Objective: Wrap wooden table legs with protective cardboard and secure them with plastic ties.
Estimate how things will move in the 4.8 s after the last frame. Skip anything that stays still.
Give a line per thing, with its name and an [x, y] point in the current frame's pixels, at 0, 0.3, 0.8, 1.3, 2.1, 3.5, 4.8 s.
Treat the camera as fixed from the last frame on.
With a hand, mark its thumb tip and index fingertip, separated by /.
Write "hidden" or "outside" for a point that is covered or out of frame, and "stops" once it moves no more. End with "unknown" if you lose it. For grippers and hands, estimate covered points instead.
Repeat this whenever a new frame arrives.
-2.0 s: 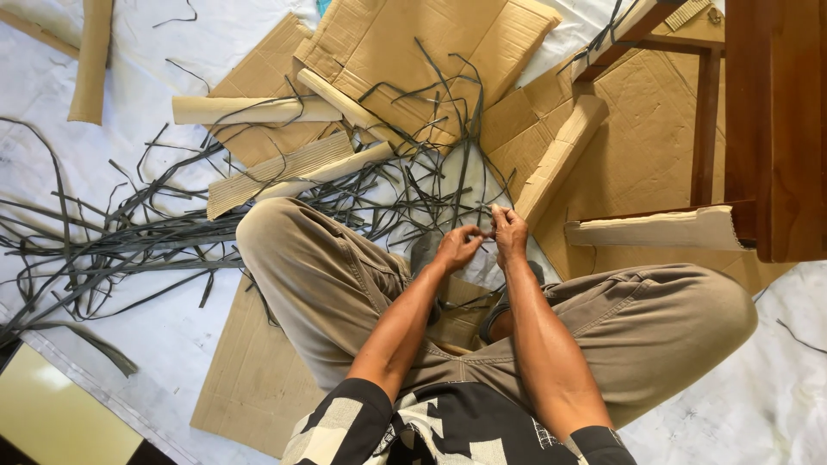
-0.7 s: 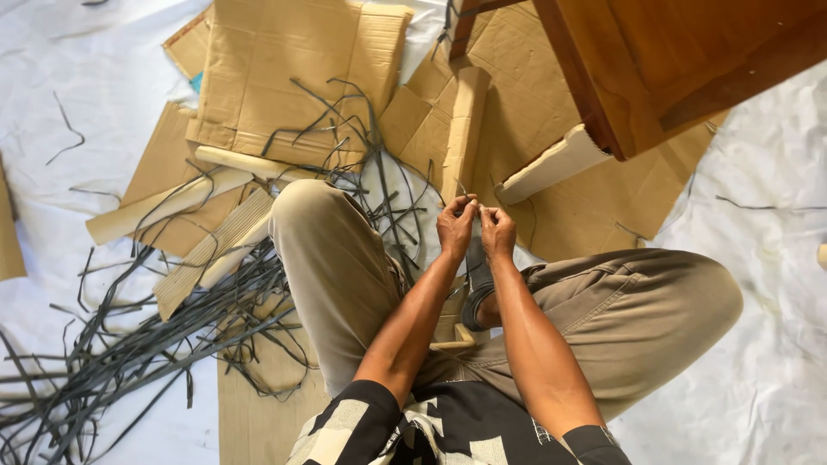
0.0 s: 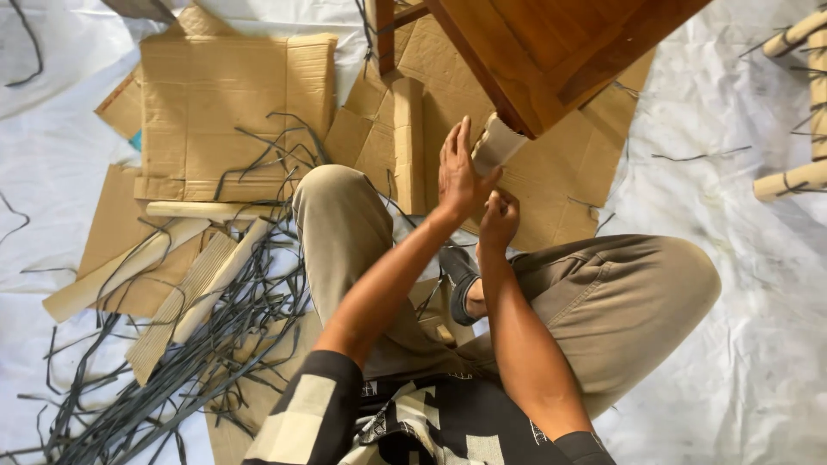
black plastic tie: [492, 203] [522, 173] [546, 199] [534, 174] [534, 173] [533, 170] [517, 193]
left hand: [500, 172]/[467, 118] [516, 167]/[498, 105] [510, 169]/[505, 112] [499, 163]/[481, 113] [505, 163]/[493, 118] [503, 161]/[492, 122] [490, 116]/[502, 112]
right hand: [494, 192]/[496, 192] [518, 162]/[533, 155] [522, 163]/[534, 164] [514, 156]/[533, 159] [515, 157]/[523, 145] [518, 159]/[522, 154] [485, 138]/[503, 147]

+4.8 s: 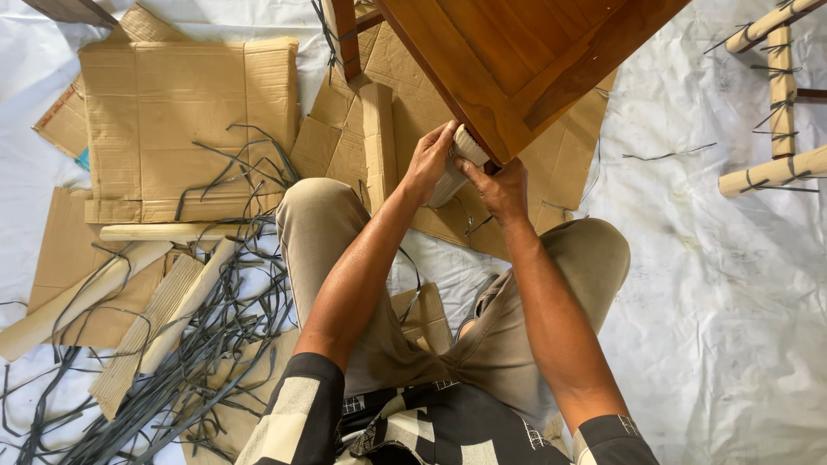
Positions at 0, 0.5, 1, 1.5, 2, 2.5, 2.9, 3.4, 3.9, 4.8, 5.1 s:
black plastic tie: [488, 207] [491, 206] [456, 128] [450, 128] [442, 160] [458, 153] [464, 159] stops
left hand: [455, 127]/[467, 122] [458, 122]/[471, 125] [448, 142]/[460, 123] [435, 132]/[437, 129] [430, 177]/[434, 172] [460, 184]/[461, 177] [462, 185]/[462, 178] [471, 185]/[469, 178] [471, 186]/[469, 179] stops
right hand: [451, 153]/[471, 160] [450, 152]/[474, 162] [448, 152]/[472, 158] [453, 145]/[476, 160] [452, 154]/[479, 143] [463, 156]/[490, 143] [482, 176]/[489, 155] [510, 175]/[502, 159] [500, 164]/[495, 160] [500, 167]/[500, 163] [492, 168]/[490, 158]

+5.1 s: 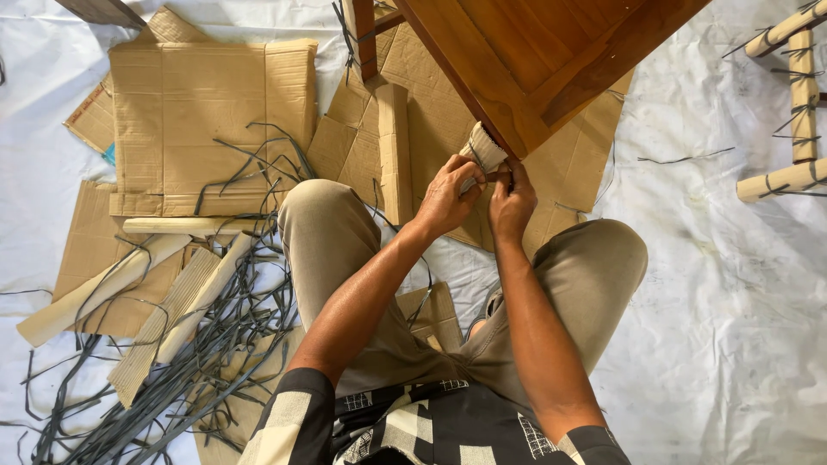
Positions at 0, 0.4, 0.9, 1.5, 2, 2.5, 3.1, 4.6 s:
left hand: [482, 190]/[480, 184] [480, 193]/[479, 188] [487, 196]/[483, 192] [484, 197]/[480, 195] [477, 204]/[477, 200] [468, 203]/[471, 193] [468, 193]/[467, 189] [447, 152]/[466, 167]
right hand: [504, 168]/[501, 159] [491, 180]/[493, 157] [492, 199]/[485, 189] [495, 209]/[494, 205] [476, 178]/[478, 170] [480, 185]/[476, 179] [481, 195]/[473, 185] [476, 184]/[475, 189]

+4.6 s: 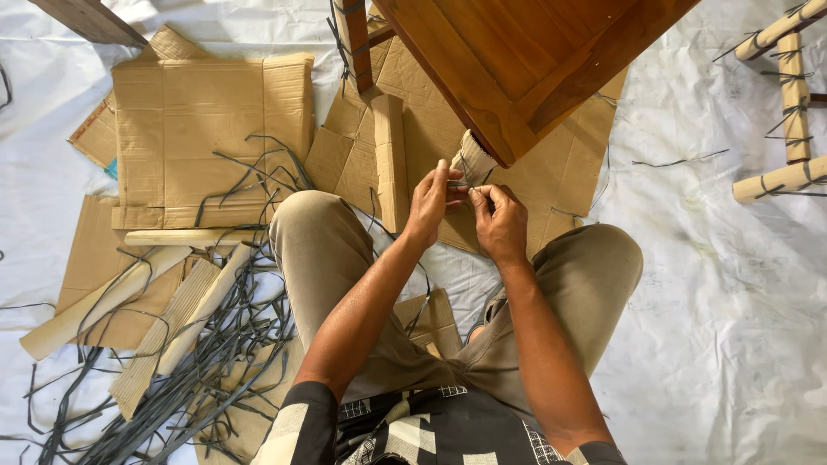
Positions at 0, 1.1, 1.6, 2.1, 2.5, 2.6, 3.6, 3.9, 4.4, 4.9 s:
left hand: [442, 161]/[460, 176] [465, 200]/[460, 198] [447, 179]/[443, 180] [451, 191]/[463, 188] [459, 202]/[470, 199] [460, 204]/[469, 200] [466, 200]/[469, 191] [477, 202]/[479, 192] [472, 205]/[477, 199] [466, 208]/[474, 202]
right hand: [470, 192]/[470, 197] [474, 199]/[471, 199] [489, 195]/[485, 187] [502, 184]/[500, 181] [499, 189]/[489, 188] [498, 190]/[486, 193] [486, 207]/[484, 206] [479, 212]/[479, 212] [482, 184]/[489, 186] [475, 185]/[478, 185]

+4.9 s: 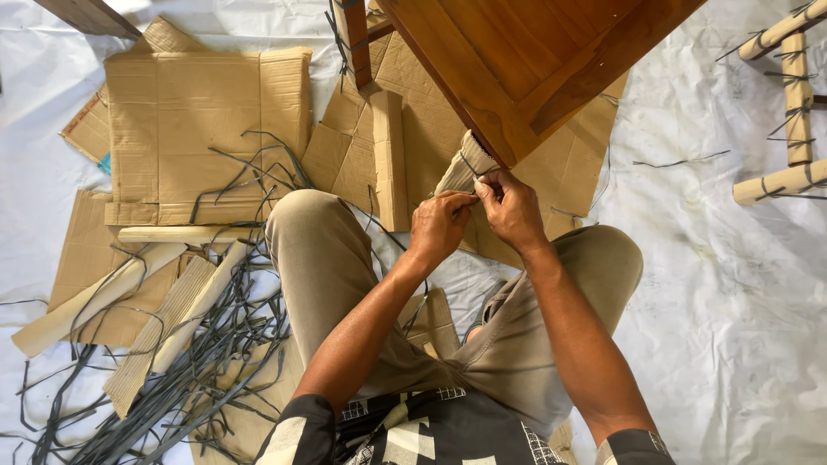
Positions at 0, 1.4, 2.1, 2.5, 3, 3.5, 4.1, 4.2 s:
left hand: [469, 209]/[477, 204] [472, 182]/[475, 185] [469, 186]/[471, 190] [470, 197]/[471, 182] [469, 193]/[468, 186] [469, 191]/[466, 189] stops
right hand: [478, 186]/[481, 186] [477, 184]/[480, 182] [483, 192]/[476, 183] [482, 193]/[474, 183] [487, 187]/[495, 186] [500, 169]/[499, 181] [506, 166]/[506, 177] [510, 163]/[508, 175]

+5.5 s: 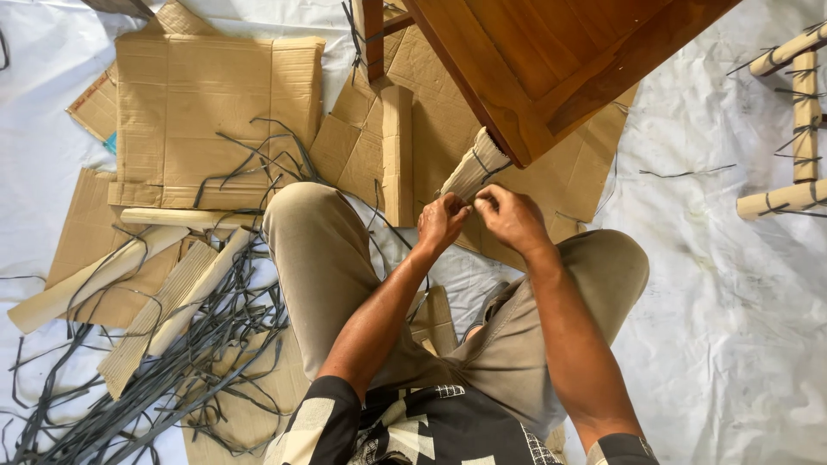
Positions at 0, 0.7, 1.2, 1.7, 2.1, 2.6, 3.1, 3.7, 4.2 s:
black plastic tie: hidden hidden [345, 248] [346, 243] [351, 254] [352, 231] [411, 192] [482, 212] [536, 202]
left hand: [469, 211]/[464, 209] [414, 243]/[404, 238] [377, 265]/[362, 263] [363, 257]/[358, 254] [366, 266]/[365, 267] [368, 214]/[362, 210] [434, 227]/[433, 223] [460, 214]/[461, 207] [464, 136]/[477, 101]
right hand: [483, 204]/[480, 199] [418, 225]/[417, 222] [409, 216]/[407, 214] [413, 210]/[411, 206] [409, 213]/[407, 208] [388, 208]/[390, 211] [413, 193]/[411, 193] [508, 202]/[519, 201] [535, 149]/[533, 156]

